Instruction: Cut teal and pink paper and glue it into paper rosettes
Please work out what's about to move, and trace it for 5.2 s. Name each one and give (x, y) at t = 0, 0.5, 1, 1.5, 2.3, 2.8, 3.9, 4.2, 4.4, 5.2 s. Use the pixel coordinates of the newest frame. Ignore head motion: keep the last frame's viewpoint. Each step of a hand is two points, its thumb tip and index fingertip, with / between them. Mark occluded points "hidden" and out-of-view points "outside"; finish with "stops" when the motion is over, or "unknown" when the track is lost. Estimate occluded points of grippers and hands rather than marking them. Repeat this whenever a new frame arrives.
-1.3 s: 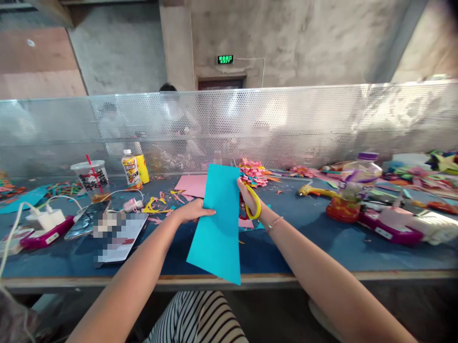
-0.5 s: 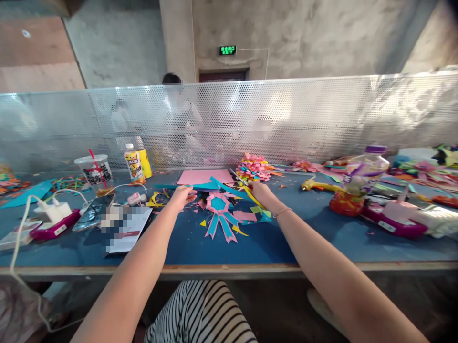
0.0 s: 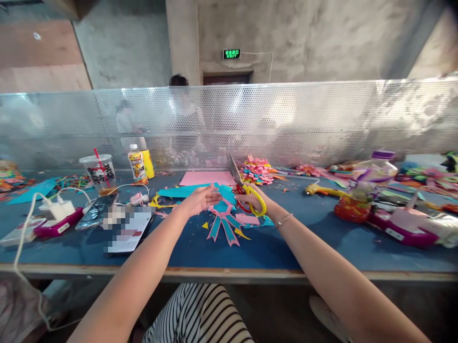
narrow teal paper strip: hidden (212, 185) (203, 184) (211, 186) (217, 204) (212, 185) (209, 182) stops
scissors with yellow and red handles: (243, 190) (242, 187) (252, 183) (271, 177) (241, 186) (231, 194) stops
left hand: (214, 186)/(218, 189) (201, 179)/(194, 173) (183, 179)/(178, 180) (182, 171)/(199, 178) (218, 193)/(215, 190) (207, 179)/(204, 183) stops
right hand: (235, 197)/(235, 192) (235, 194)/(236, 189) (245, 189)/(246, 184) (257, 177)/(262, 176) (232, 185)/(234, 187) (226, 193)/(232, 201) (222, 194)/(230, 204) stops

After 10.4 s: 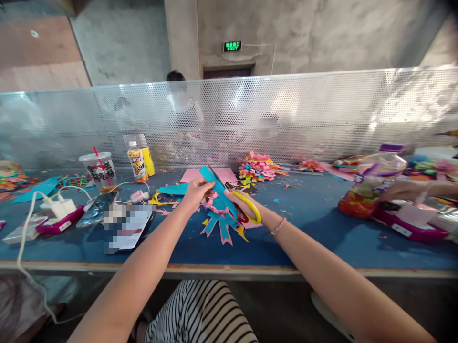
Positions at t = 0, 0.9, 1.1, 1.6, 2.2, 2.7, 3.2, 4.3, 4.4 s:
left hand: (217, 181)/(211, 187) (216, 182)/(211, 187) (217, 181)/(210, 187) (219, 184)/(213, 189) (218, 183)/(213, 188) (210, 176)/(203, 178) (214, 179)/(208, 182) stops

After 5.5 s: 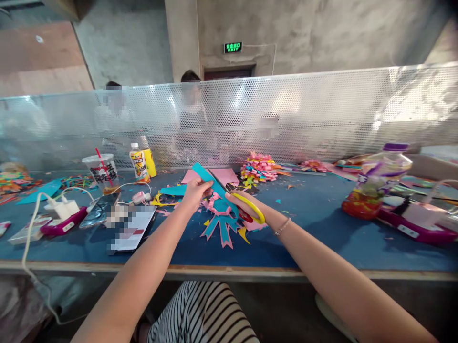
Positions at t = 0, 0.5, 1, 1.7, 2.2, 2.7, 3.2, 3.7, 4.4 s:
narrow teal paper strip: (214, 185) (214, 185) (214, 186) (216, 187) (216, 187) (214, 185) (203, 175) (213, 185) (206, 185)
scissors with yellow and red handles: (234, 196) (234, 197) (234, 196) (235, 196) (234, 195) (246, 191) (257, 199) (245, 188) hidden
left hand: (215, 181)/(208, 184) (215, 181)/(209, 183) (216, 183)/(211, 184) (217, 184)/(211, 187) (217, 184)/(212, 187) (212, 181)/(207, 182) (196, 169)/(194, 175) (201, 173)/(196, 177) (199, 182)/(195, 182)
right hand: (224, 194)/(234, 203) (225, 195)/(235, 205) (224, 194)/(235, 203) (226, 194)/(236, 205) (224, 194)/(234, 202) (235, 187)/(242, 192) (252, 195)/(256, 193) (237, 188)/(239, 188) unknown

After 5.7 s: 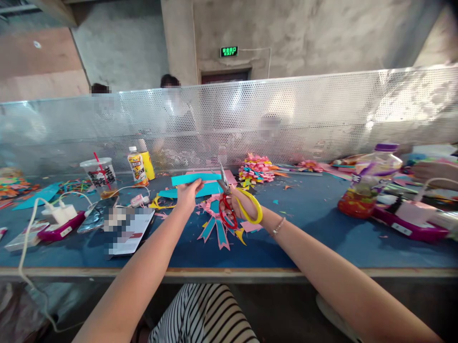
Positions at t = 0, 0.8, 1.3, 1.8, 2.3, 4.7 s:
narrow teal paper strip: (197, 178) (198, 178) (198, 178) (195, 179) (194, 179) (209, 191)
scissors with yellow and red handles: (230, 195) (231, 195) (231, 195) (231, 195) (260, 193) (266, 206)
left hand: (203, 179)/(197, 179) (203, 178)/(198, 178) (205, 179)/(199, 178) (203, 179)/(196, 178) (201, 182)/(196, 183) (211, 190)/(207, 191)
right hand: (230, 185)/(223, 202) (228, 188)/(224, 201) (227, 188)/(223, 201) (225, 188)/(230, 205) (257, 190)/(261, 189) unknown

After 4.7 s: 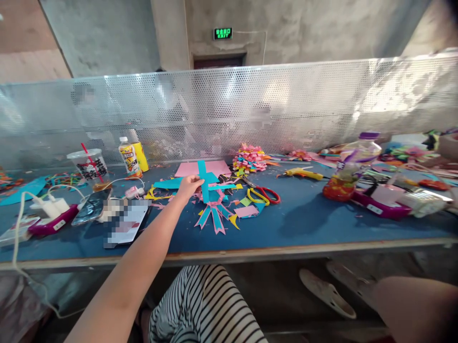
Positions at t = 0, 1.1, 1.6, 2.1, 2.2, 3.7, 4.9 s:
narrow teal paper strip: (204, 181) (211, 185) (215, 186) (210, 187) (210, 187) (209, 193) (207, 184)
yellow hot glue gun: (303, 173) (303, 173) (289, 157) (277, 144) (276, 144) (240, 170) (245, 177)
left hand: (206, 180)/(202, 181) (212, 180)/(208, 184) (216, 181)/(212, 186) (213, 182)/(210, 184) (212, 182)/(209, 184) (211, 187)/(210, 189) (208, 179)/(204, 179)

